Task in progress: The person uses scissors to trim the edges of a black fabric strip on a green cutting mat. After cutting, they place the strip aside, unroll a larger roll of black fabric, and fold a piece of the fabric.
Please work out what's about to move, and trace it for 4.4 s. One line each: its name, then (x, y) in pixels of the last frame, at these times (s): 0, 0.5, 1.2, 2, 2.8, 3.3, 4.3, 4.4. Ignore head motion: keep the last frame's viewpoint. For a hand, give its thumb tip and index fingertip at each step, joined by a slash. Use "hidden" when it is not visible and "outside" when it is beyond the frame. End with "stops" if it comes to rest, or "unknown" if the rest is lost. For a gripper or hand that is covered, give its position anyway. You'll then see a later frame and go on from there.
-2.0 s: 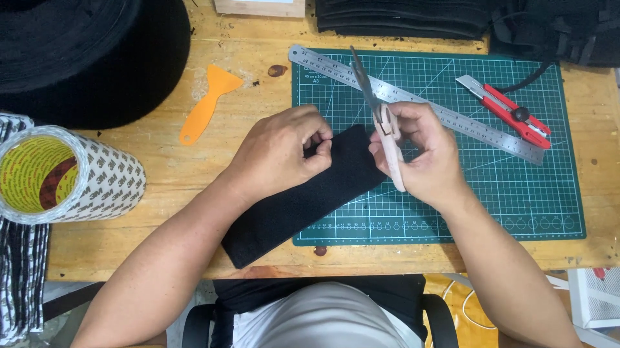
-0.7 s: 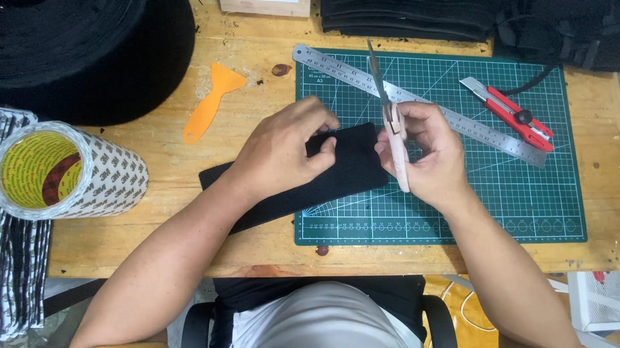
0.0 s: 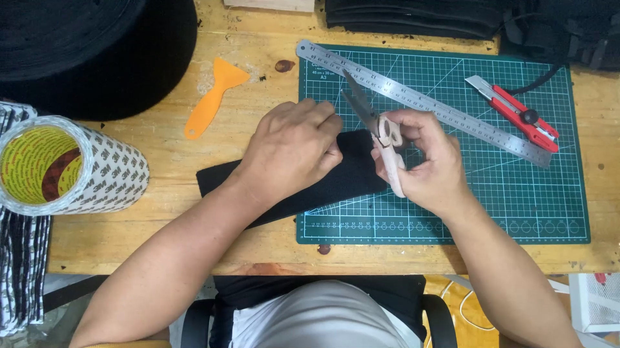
pale pink scissors: (382, 135) (393, 124) (394, 129) (385, 116) (363, 129) (413, 99) (406, 112) (414, 111)
left hand: (332, 137)/(331, 134) (302, 116)/(304, 112) (351, 152)/(355, 127) (348, 139)/(344, 88) (339, 119)/(333, 120) (252, 54)/(262, 88) (315, 131)/(312, 121) (320, 122)/(311, 122)
right hand: (375, 154)/(386, 117) (383, 148)/(395, 113) (378, 151)/(396, 112) (398, 132)/(419, 85) (383, 141)/(388, 102) (408, 121)/(440, 79) (399, 152)/(421, 111) (406, 150)/(432, 111)

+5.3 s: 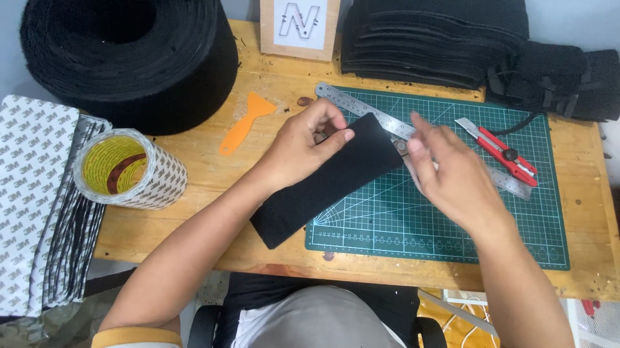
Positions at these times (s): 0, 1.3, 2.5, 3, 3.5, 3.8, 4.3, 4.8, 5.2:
black rectangular fabric strip: (325, 180) (387, 105) (367, 79) (342, 81) (334, 88) (352, 147) (354, 162) (349, 165) (352, 158)
pale pink scissors: (402, 150) (407, 138) stops
left hand: (350, 134)/(341, 130) (305, 101)/(303, 94) (291, 89)/(293, 72) (303, 96)/(308, 93) (301, 91)/(304, 88) (330, 146)/(337, 137) (338, 134)/(346, 118) (337, 127)/(345, 120) (335, 119)/(346, 111)
right hand: (411, 143)/(412, 113) (461, 109)/(467, 108) (441, 120)/(445, 113) (401, 146)/(414, 113) (399, 162)/(387, 128) (409, 162)/(383, 130) (383, 167)/(383, 166) (378, 171)/(381, 173) (381, 163)/(378, 155)

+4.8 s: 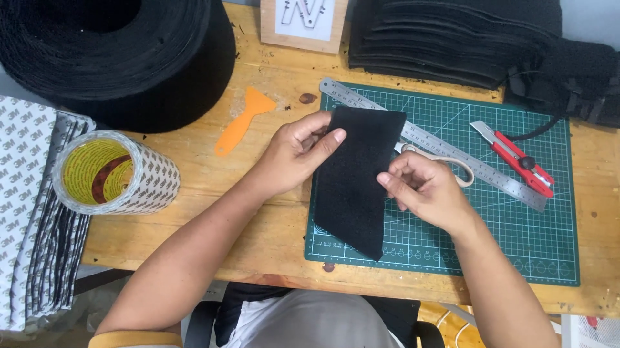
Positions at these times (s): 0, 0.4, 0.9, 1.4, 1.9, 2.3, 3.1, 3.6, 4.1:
black rectangular fabric strip: (355, 179) (357, 173) (333, 117) (337, 111) (353, 102) (372, 102) (377, 97) (375, 87) (448, 46)
left hand: (342, 134)/(351, 126) (340, 125)/(353, 116) (286, 79)/(294, 73) (290, 83)/(294, 79) (293, 87)/(292, 71) (294, 99)/(297, 82) (302, 93)/(303, 85) (299, 91)/(292, 83) (342, 75)/(342, 84)
right hand: (384, 180)/(387, 182) (389, 173)/(385, 163) (379, 191)/(380, 186) (392, 170)/(395, 156) (421, 142)/(425, 137) (449, 132)/(454, 125) (457, 126)/(475, 113) (444, 128)/(457, 118) (541, 67)/(558, 55)

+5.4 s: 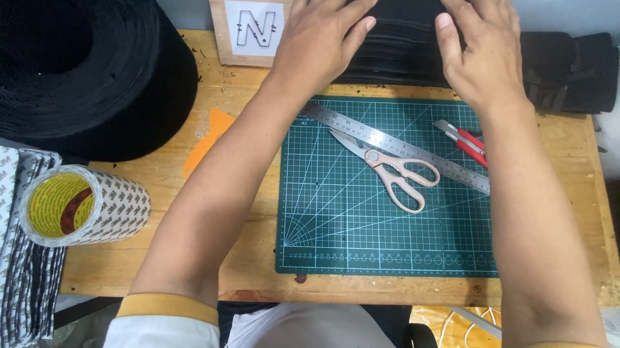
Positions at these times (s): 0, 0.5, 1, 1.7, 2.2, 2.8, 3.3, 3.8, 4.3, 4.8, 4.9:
black rectangular fabric strip: (407, 12) (395, 26) stops
pale pink scissors: (379, 160) (379, 160) (378, 162) (396, 139) (391, 144) stops
steel ruler: (397, 146) (397, 146) (397, 146) (404, 129) (410, 128) (412, 128) (406, 125) stops
red utility knife: (471, 146) (471, 146) (471, 146) (477, 154) (469, 139) (471, 128) (482, 136) stops
left hand: (371, 19)/outside (342, 72)/(339, 40) (313, 182)/(317, 156) (310, 167)/(315, 147) (305, 166)/(309, 147) (304, 167)/(309, 148) (295, 166)/(312, 151) (296, 166)/(312, 151) (299, 165)/(311, 152) stops
right hand: (446, 19)/outside (419, 99)/(429, 84) (398, 209)/(406, 173) (422, 182)/(423, 148) (465, 156)/(461, 141) (459, 158)/(463, 145) (375, 198)/(351, 178) (360, 220)/(323, 203) (446, 296)/(440, 299) (435, 171)/(440, 158) (409, 172)/(433, 143)

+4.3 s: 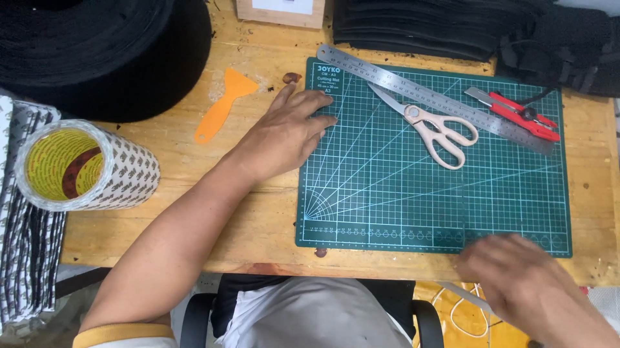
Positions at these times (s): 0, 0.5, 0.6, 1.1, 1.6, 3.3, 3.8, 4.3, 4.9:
pale pink scissors: (418, 118) (418, 118) (418, 118) (427, 110) (429, 106) (463, 104) stops
small black fabric roll: (66, 6) (66, 6) (66, 6) (66, 6) (66, 6) hidden hidden hidden (356, 105)
right hand: (469, 274)/(462, 276) (465, 147)/(472, 134) (437, 147)/(463, 118) (443, 133)/(449, 101) (449, 124)/(459, 98) (372, 171)/(365, 160) (315, 145)/(309, 134) (231, 55)/outside (379, 135)/(395, 101)

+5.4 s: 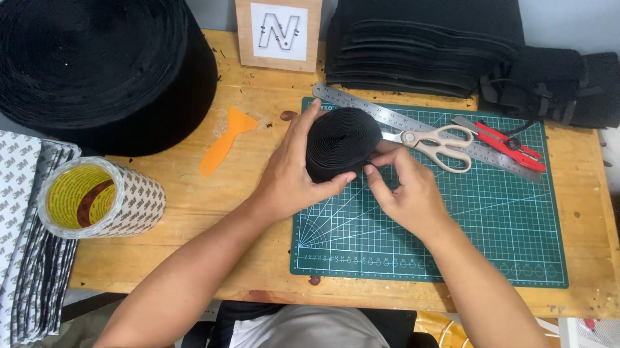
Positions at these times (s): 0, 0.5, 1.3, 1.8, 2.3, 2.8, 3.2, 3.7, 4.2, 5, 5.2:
small black fabric roll: (343, 141) (345, 142) (344, 150) (334, 142) (324, 129) (303, 126) (295, 126) (287, 122) stops
left hand: (351, 177)/(316, 102) (349, 178)/(320, 102) (339, 183)/(318, 104) (332, 184)/(324, 129) (312, 171)/(318, 131) (305, 164)/(309, 121) (309, 154)/(294, 122) (303, 140)/(289, 117) stops
right hand: (367, 172)/(375, 165) (385, 160)/(388, 160) (384, 156)/(384, 155) (391, 163)/(392, 144) (391, 154)/(415, 122) (413, 149)/(411, 119) (402, 149)/(422, 138) (445, 132)/(471, 127) (465, 149)/(498, 155) (477, 146)/(473, 115) (480, 147)/(469, 123)

